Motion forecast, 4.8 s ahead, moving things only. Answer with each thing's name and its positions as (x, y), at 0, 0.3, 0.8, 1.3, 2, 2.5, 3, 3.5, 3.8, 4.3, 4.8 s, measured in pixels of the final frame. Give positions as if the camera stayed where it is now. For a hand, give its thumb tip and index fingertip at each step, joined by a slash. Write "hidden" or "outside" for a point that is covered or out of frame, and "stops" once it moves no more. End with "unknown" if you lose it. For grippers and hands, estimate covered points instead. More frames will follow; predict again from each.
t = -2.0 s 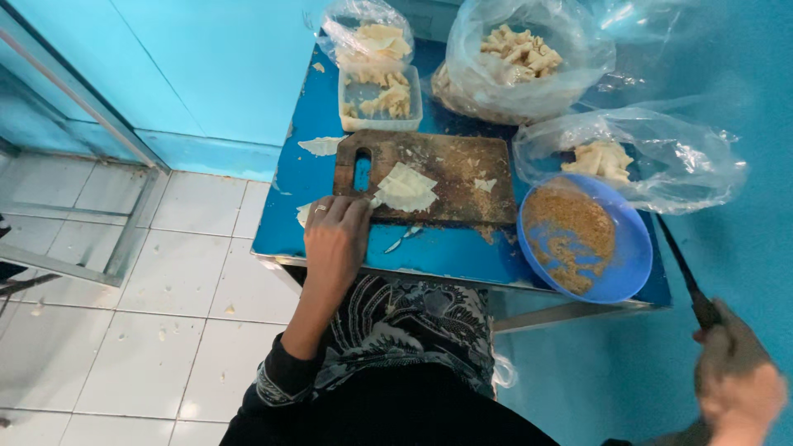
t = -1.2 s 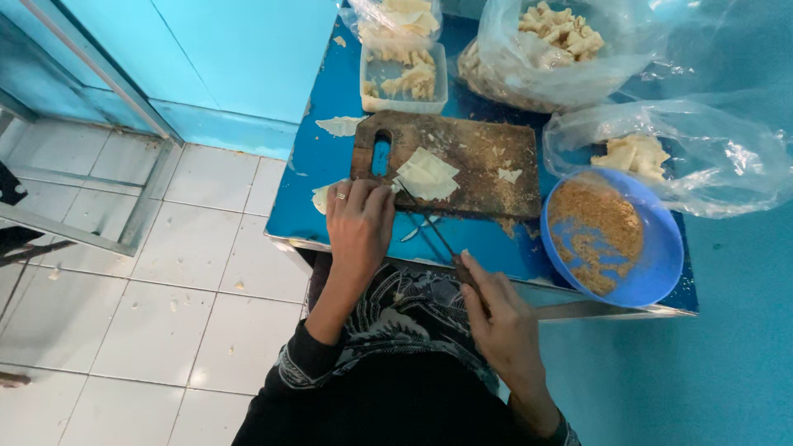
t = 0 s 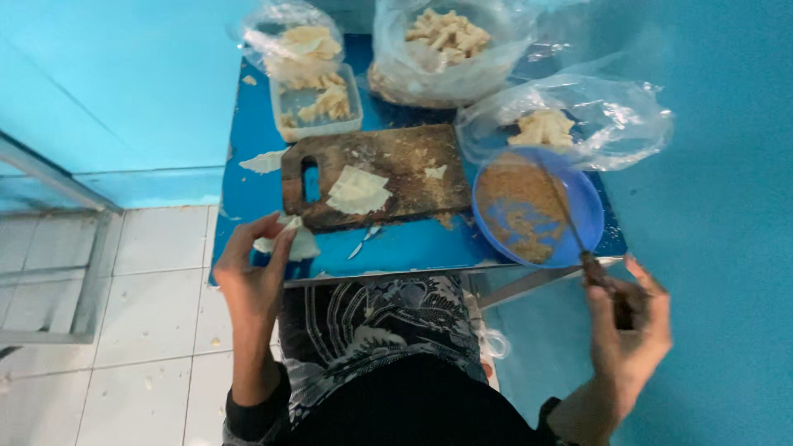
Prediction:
dark-handled knife: (582, 250) (648, 245) (669, 141) stops
small pastry roll: (291, 224) (299, 198) (382, 157) hidden hidden hidden hidden hidden hidden hidden hidden
pale pastry wrapper: (359, 188) (359, 188) (359, 188) (359, 188) (359, 188) (359, 188) (359, 188) (359, 188) (378, 169) stops
left hand: (289, 232)/(272, 215) (297, 203)/(285, 191) (379, 165)/(369, 142) (379, 181)/(369, 140) (291, 138)/(285, 137) (324, 111)/(309, 103) (315, 96)/(303, 93) (306, 87)/(301, 67) (320, 79)/(320, 52) (339, 87)/(340, 59) (335, 107)/(339, 92)
right hand: (599, 292)/(630, 267) (648, 272)/(672, 259) (658, 158)/(692, 115) (382, 188)/(364, 160) (486, 86)/(470, 48) (566, 131)/(569, 101) (534, 116)/(542, 103) (350, 78)/(336, 55) (367, 86)/(376, 70) (378, 89)/(383, 86) (375, 99)/(365, 78)

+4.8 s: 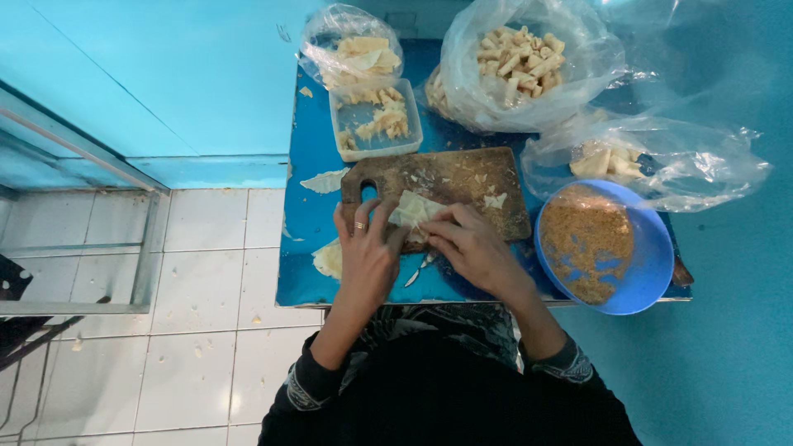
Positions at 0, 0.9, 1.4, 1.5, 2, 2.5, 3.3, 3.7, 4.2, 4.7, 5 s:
pale pastry wrapper: (416, 213) (412, 206) (413, 203) (411, 203) (408, 205) (408, 201) (406, 199) (411, 196) hidden hidden hidden
left hand: (398, 242)/(401, 230) (403, 226)/(402, 222) (408, 221)/(405, 209) (407, 223)/(404, 213) (405, 226)/(398, 198) (402, 216)/(401, 205) (396, 238)/(370, 220) (392, 242)/(365, 227) (399, 242)/(392, 231) (393, 237)/(374, 223) (410, 238)/(399, 233)
right hand: (429, 243)/(422, 225) (423, 221)/(424, 219) (424, 220)/(421, 214) (421, 215)/(422, 213) (422, 211)/(422, 210) (416, 215)/(416, 207) (403, 195)/(416, 184) (412, 215)/(419, 203) (557, 117)/(571, 58) (614, 261)/(615, 220) (588, 281)/(597, 225)

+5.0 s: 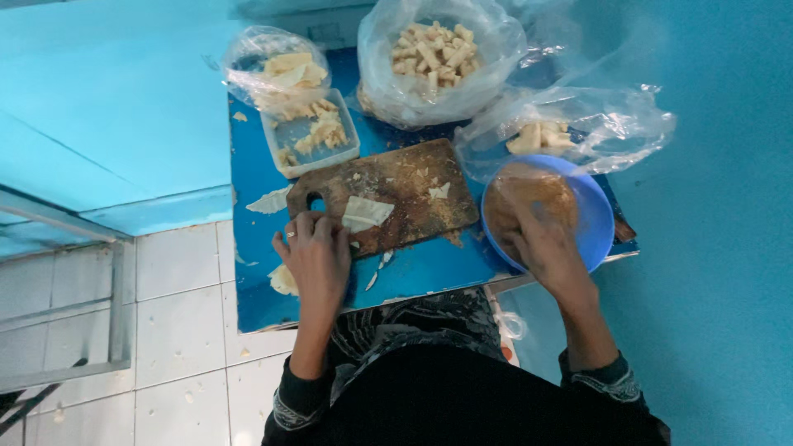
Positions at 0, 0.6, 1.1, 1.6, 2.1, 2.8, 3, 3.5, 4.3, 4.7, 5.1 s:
pale pastry wrapper: (367, 213) (367, 213) (367, 213) (364, 203) (364, 199) (359, 196) (357, 196) (356, 194) (355, 194) (352, 196) (345, 188)
left hand: (346, 229)/(334, 227) (339, 228)/(329, 232) (330, 224)/(320, 226) (337, 208)/(334, 205) (343, 210)/(337, 204) (342, 213)/(336, 206) (343, 219)/(335, 209) (335, 213)/(331, 192) (334, 211)/(329, 193) (313, 212)/(311, 187) (258, 250)/(238, 235)
right hand: (514, 239)/(509, 187) (447, 206)/(460, 176) (359, 207)/(354, 194) (363, 201)/(369, 195) (361, 197)/(362, 187) (356, 222)/(347, 204) (352, 208)/(351, 202) (355, 212)/(349, 203) (349, 202)/(352, 197) (343, 195)/(345, 186) (327, 194)/(337, 179)

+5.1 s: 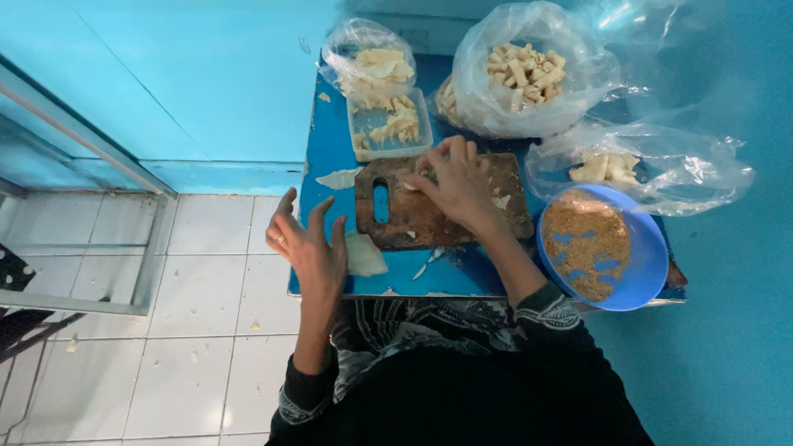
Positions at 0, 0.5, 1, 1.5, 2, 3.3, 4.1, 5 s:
pale pastry wrapper: (410, 185) (422, 213) (457, 219) (595, 63) hidden hidden hidden hidden
small pastry roll: hidden hidden hidden hidden hidden hidden (576, 49) (482, 205)
left hand: (342, 219)/(330, 201) (417, 225)/(411, 206) (444, 220)/(443, 210) (414, 179)/(413, 164) (475, 126)/(510, 89) (492, 101)/(511, 75) (562, 53)/(569, 44) (461, 215)/(465, 198)
right hand: (412, 183)/(423, 171) (427, 216)/(422, 210) (465, 215)/(450, 216) (589, 89)/(585, 61) (547, 139)/(528, 103) (508, 234)/(506, 210) (563, 243)/(559, 227) (500, 213)/(498, 190)

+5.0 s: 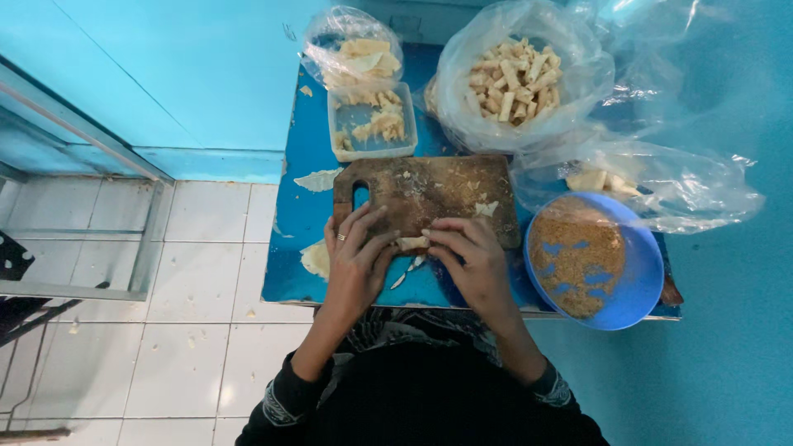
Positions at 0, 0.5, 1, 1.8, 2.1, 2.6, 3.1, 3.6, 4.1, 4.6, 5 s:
small pastry roll: (413, 243) (401, 225) (389, 230) (385, 234) (385, 229) (384, 230) (389, 220) (389, 214) (387, 223) (398, 248) (400, 271)
left hand: (393, 251)/(397, 234) (394, 237)/(391, 224) (389, 242)/(386, 236) (380, 249)/(377, 246) (379, 242)/(374, 239) (383, 232)/(364, 231) (384, 233)/(377, 227) (380, 224)/(379, 219) (350, 226)/(357, 208) (381, 273)/(374, 248) (403, 293)/(399, 269)
right hand: (431, 252)/(427, 229) (410, 235)/(413, 220) (399, 239)/(403, 230) (400, 233)/(399, 219) (394, 241)/(396, 229) (390, 233)/(400, 228) (396, 225)/(397, 221) (394, 213)/(398, 209) (395, 239)/(386, 220) (406, 257)/(399, 245) (412, 285)/(416, 257)

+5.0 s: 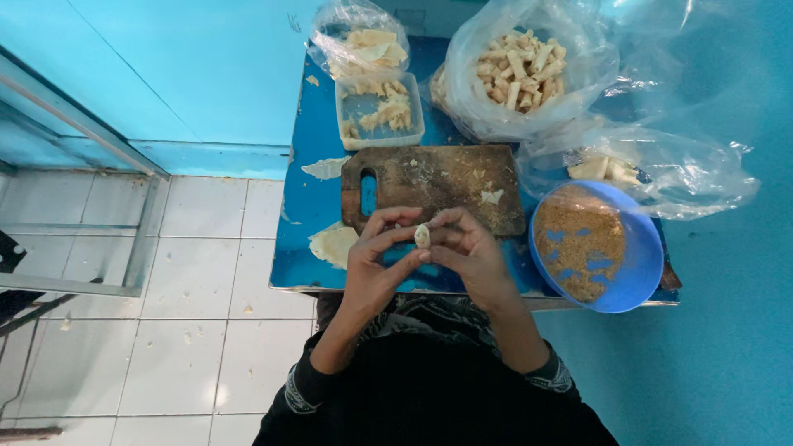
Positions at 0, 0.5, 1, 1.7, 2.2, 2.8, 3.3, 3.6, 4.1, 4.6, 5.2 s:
dark-handled knife: (669, 276) (669, 276) (686, 276) (764, 343) (470, 255) (451, 259) (626, 283) (724, 328) (708, 260) (738, 274) (738, 274)
small pastry roll: (423, 237) (390, 230) (421, 229) (422, 217) (417, 212) (414, 211) (429, 232) (443, 251) (497, 243) hidden hidden
left hand: (426, 256)/(423, 233) (387, 242)/(385, 221) (410, 227)/(417, 220) (419, 222)/(418, 211) (415, 221)/(411, 212) (416, 218)/(411, 211) (421, 241)/(414, 223) (434, 259)/(434, 248) (489, 247)/(487, 233) (674, 6)/outside (352, 237)/(352, 219)
right hand: (433, 250)/(436, 225) (644, 297)/(665, 294) (687, 277)/(698, 246) (758, 381)/(754, 374) (503, 290)/(503, 260) (471, 282)/(470, 248) (645, 316)/(692, 302) (740, 357)/(767, 360) (764, 250)/(780, 226) outside (553, 248)/(558, 232)

